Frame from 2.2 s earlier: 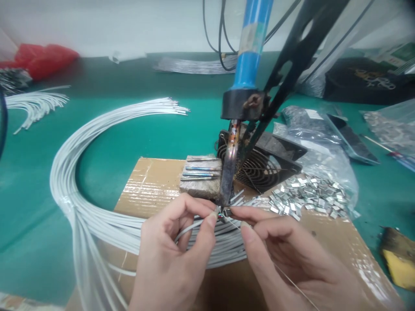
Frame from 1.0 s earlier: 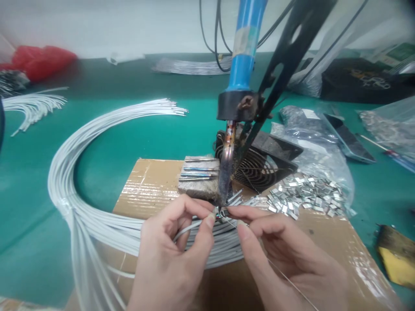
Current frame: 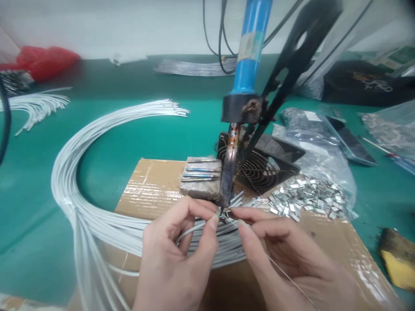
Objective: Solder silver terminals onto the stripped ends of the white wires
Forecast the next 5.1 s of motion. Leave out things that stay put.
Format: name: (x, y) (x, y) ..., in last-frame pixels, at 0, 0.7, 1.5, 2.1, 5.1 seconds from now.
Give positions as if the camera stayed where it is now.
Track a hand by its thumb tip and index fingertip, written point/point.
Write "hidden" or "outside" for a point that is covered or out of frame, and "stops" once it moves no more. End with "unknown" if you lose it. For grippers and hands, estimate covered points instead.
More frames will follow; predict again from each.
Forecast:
right hand: (240, 224)/(243, 245) (238, 223)/(242, 243) (239, 225)/(240, 246) (239, 225)/(242, 247) outside

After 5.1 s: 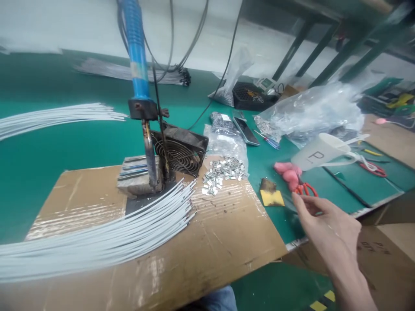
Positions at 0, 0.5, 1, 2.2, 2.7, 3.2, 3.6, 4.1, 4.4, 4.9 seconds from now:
thin solder wire: hidden hidden hidden hidden hidden (219, 252) hidden hidden hidden (244, 229)
scorched yellow sponge: (272, 198) (251, 198) (226, 197) (168, 208) (219, 199) (266, 191) stops

